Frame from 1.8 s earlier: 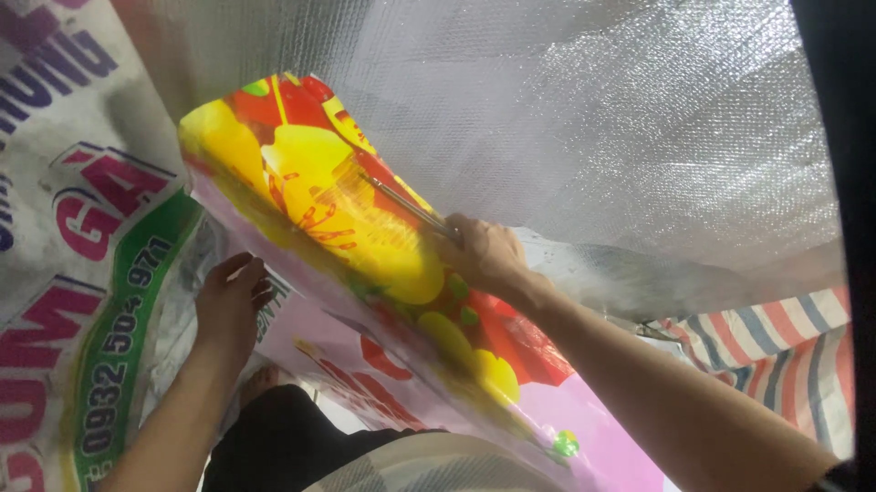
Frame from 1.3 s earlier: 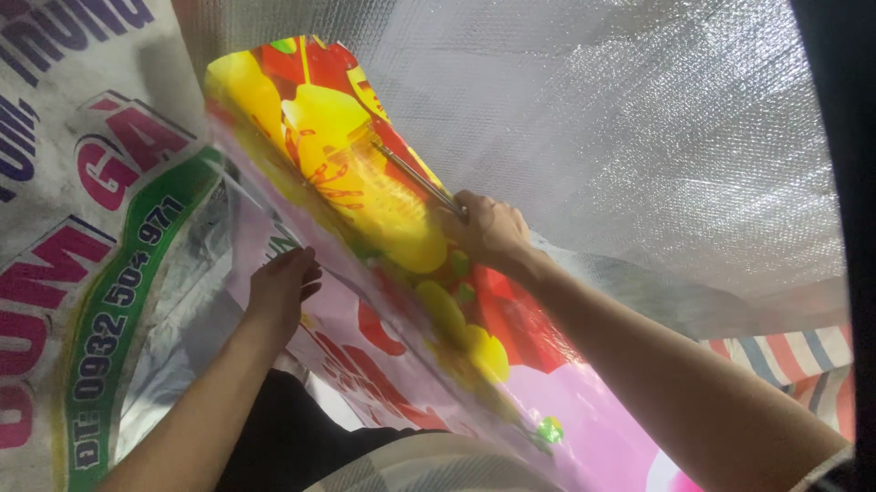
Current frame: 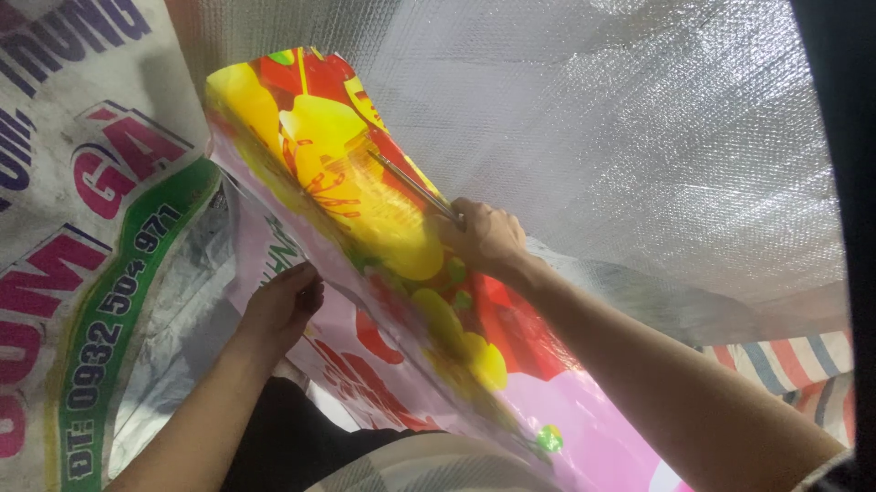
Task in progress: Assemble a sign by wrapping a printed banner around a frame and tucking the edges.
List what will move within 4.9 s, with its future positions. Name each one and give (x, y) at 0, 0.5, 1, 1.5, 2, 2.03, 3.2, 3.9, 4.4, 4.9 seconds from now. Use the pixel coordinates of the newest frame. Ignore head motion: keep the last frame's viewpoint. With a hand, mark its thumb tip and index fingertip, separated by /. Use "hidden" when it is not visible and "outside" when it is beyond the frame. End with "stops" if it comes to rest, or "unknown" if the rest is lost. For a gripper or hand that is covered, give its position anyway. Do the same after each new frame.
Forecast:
screwdriver with blue and orange handle: (452, 217) (451, 218) (449, 216) (454, 216) (451, 215) (452, 214) (454, 212) (451, 209) (445, 200) (445, 195)
left hand: (311, 265)/(312, 267) (318, 265)/(309, 261) (317, 253)/(321, 254) (303, 233)/(307, 232) (304, 208)/(301, 208) (303, 206)/(299, 206) (254, 209)/(255, 201) (207, 170)/(214, 164) (188, 168)/(201, 160) (185, 167)/(199, 164)
right hand: (435, 231)/(446, 220) (437, 232)/(447, 218) (435, 233)/(447, 221) (436, 230)/(447, 220) (438, 228)/(446, 218) (438, 228)/(446, 218) (439, 225)/(447, 214) (432, 211)/(449, 229) (432, 206)/(449, 219) (433, 204)/(447, 211)

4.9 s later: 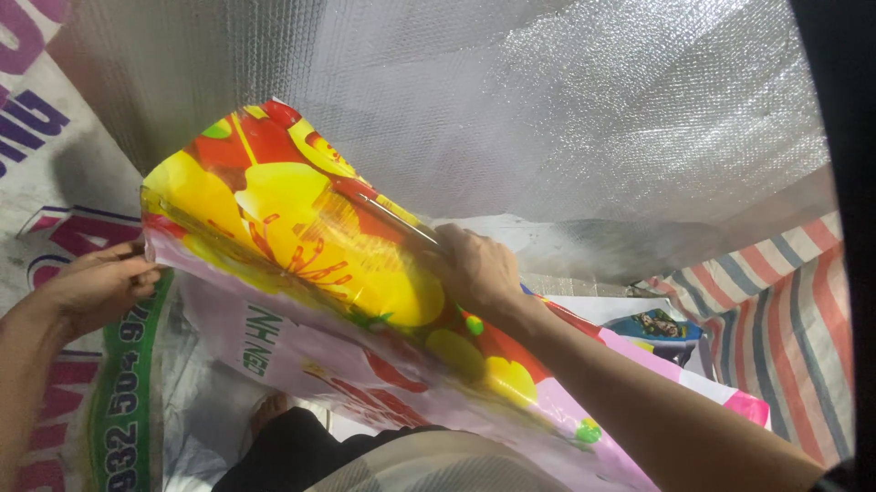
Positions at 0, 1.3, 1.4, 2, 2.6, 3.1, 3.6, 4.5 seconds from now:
screwdriver with blue and orange handle: (434, 241) (437, 242) (434, 243) (438, 241) (434, 241) (439, 243) (441, 240) (403, 219)
left hand: (154, 264)/(167, 255) (153, 265)/(165, 262) (152, 265)/(164, 261) (164, 265)/(171, 257) (176, 255)/(172, 250) (175, 258)/(172, 248) (175, 254)/(171, 246) (188, 257)/(189, 247)
right hand: (424, 254)/(439, 254) (422, 246)/(437, 251) (417, 243)/(431, 241) (417, 242)/(434, 236) (416, 244)/(438, 229) (419, 243)/(436, 233) (421, 239)/(441, 245) (389, 228)/(410, 224)

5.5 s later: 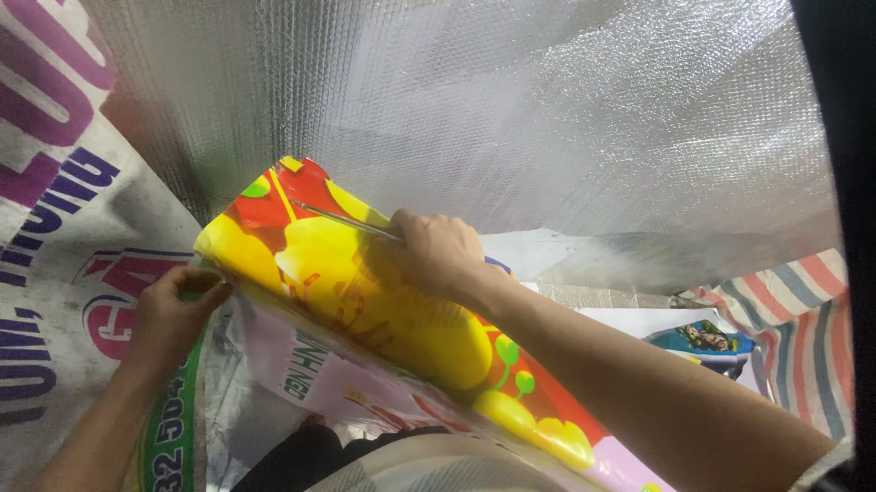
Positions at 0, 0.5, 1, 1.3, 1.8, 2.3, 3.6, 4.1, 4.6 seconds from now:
left hand: (228, 292)/(223, 284) (245, 302)/(234, 280) (247, 298)/(237, 282) (254, 295)/(229, 286) (252, 308)/(242, 282) (247, 300)/(230, 286) (379, 353)/(343, 385) (357, 327)/(320, 366) (317, 301)/(286, 344)
right hand: (386, 246)/(403, 241) (411, 258)/(403, 241) (408, 246)/(402, 238) (401, 247)/(404, 236) stops

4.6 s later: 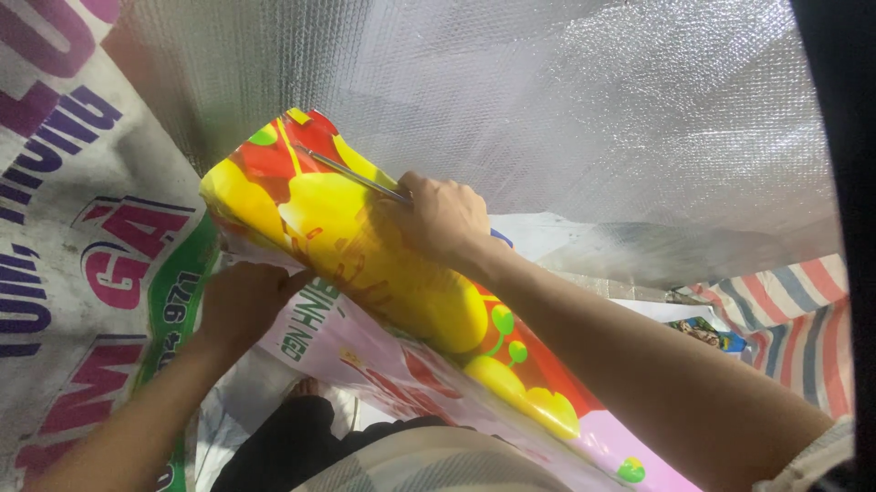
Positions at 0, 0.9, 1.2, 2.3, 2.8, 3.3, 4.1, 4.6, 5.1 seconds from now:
pink banner with yellow and red floral print: (493, 385) (500, 382) (501, 380) (502, 382) (514, 363) (503, 351) (504, 354) (511, 347) (508, 336)
screwdriver with blue and orange handle: (407, 201) (410, 199) (413, 200) (415, 200) (416, 194) (421, 188) (465, 251) (463, 249) (510, 260)
left hand: (308, 263)/(275, 305) (200, 230)/(175, 268) (185, 245)/(181, 253) (226, 145)/(205, 146) (327, 111)/(293, 106) (324, 116)/(306, 124) (283, 97)/(271, 102) (365, 136)/(356, 130) (385, 158)/(360, 166)
right hand: (392, 209)/(403, 198) (387, 200)/(415, 206) (386, 199)/(416, 205) (390, 200)/(416, 205) (397, 198)/(420, 196) (409, 186)/(422, 175) (444, 240)/(461, 247) (448, 245)/(458, 237) (503, 277)/(515, 247)

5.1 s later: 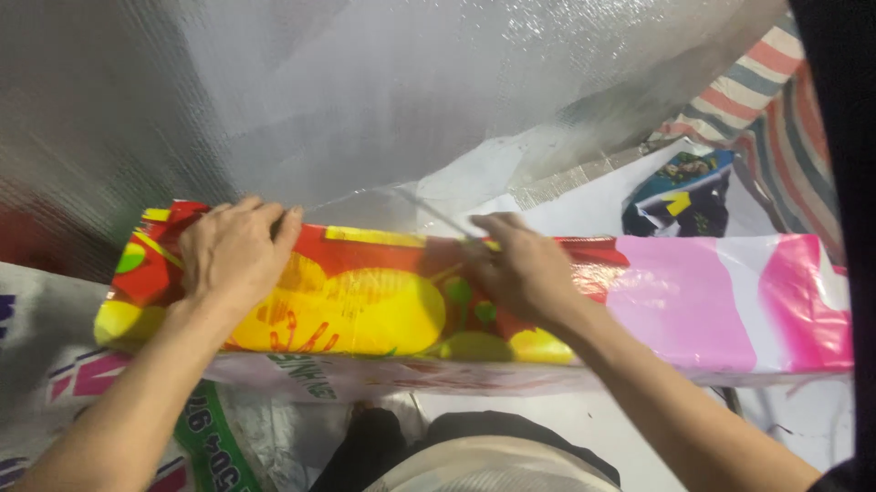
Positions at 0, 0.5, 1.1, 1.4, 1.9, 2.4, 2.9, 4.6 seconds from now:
pink banner with yellow and red floral print: (506, 314) (503, 302) (523, 311) (541, 314) (539, 314) (541, 319) (569, 320) (563, 326)
screwdriver with blue and orange handle: (472, 242) (563, 250) (664, 267) (823, 243) (780, 261) (796, 248) (798, 249) (770, 256)
left hand: (295, 214)/(278, 230) (288, 200)/(270, 205) (510, 237)/(491, 253) (501, 230)/(476, 247) (516, 231)/(491, 246) (510, 232)/(481, 246) (514, 234)/(484, 252) (560, 256)/(497, 248)
right hand: (474, 264)/(471, 225) (554, 258)/(553, 244) (623, 252)/(619, 221) (793, 242)/(785, 242) (766, 269)/(755, 253) (780, 271)/(766, 264) (817, 265)/(800, 264) (824, 271)/(810, 268)

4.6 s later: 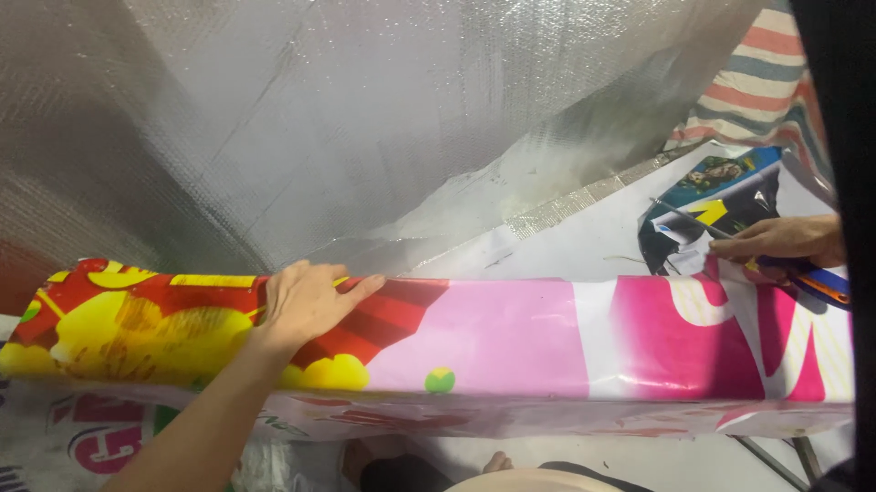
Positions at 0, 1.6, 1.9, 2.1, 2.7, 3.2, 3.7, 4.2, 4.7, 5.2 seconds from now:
screwdriver with blue and orange handle: (742, 245) (821, 266) (813, 389) (805, 491) (747, 447) (714, 435) (692, 426) (686, 435) (691, 429) (856, 472)
left hand: (378, 280)/(341, 277) (376, 278)/(336, 283) (373, 280)/(337, 291) stops
right hand: (811, 256)/(802, 253) (767, 261)/(755, 235) unknown

